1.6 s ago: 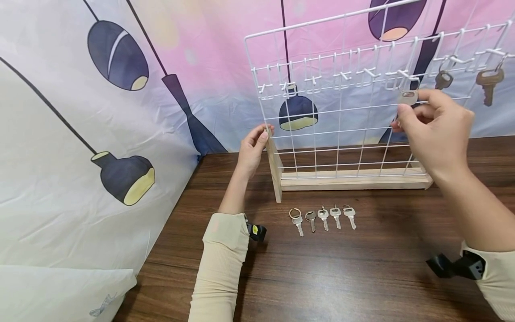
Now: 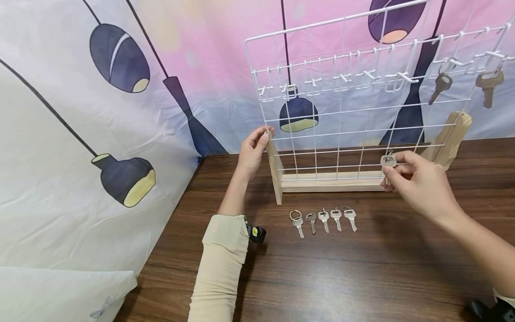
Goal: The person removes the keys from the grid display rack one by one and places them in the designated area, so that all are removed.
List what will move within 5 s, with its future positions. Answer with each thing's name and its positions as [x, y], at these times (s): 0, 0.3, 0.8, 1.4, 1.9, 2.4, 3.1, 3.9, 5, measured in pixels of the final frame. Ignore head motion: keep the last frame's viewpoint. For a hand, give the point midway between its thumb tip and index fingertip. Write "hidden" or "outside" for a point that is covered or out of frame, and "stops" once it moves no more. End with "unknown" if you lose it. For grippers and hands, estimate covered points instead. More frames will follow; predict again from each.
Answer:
silver key with ring: [389, 165] [380, 181] [368, 203] [365, 214] stops
silver key with ring: [442, 85] [442, 85] [442, 85] [442, 85] [442, 85] [442, 85] [442, 85] [447, 87] [473, 90]
right hand: [381, 166] [372, 181] [360, 208] [357, 217] [359, 217] [361, 213] [448, 79] [435, 90] [459, 91]

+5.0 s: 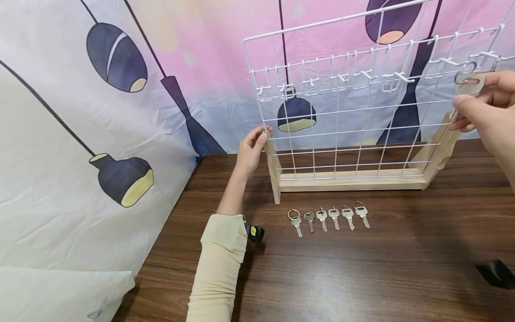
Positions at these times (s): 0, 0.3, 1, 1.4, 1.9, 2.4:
silver key with ring: [468, 89] [455, 115] [405, 173] [386, 196] [381, 208] [378, 210]
right hand: [454, 91] [443, 114] [397, 173] [379, 201] [372, 213] [371, 216]

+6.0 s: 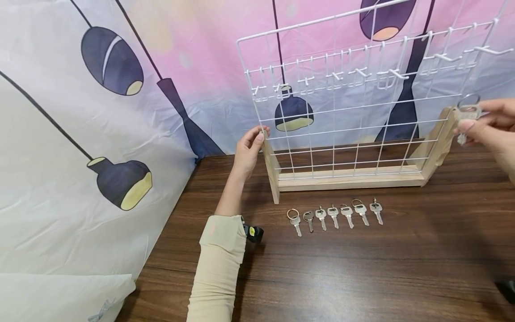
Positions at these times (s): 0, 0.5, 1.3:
large-headed metal key with ring: hidden [414, 157] [392, 198]

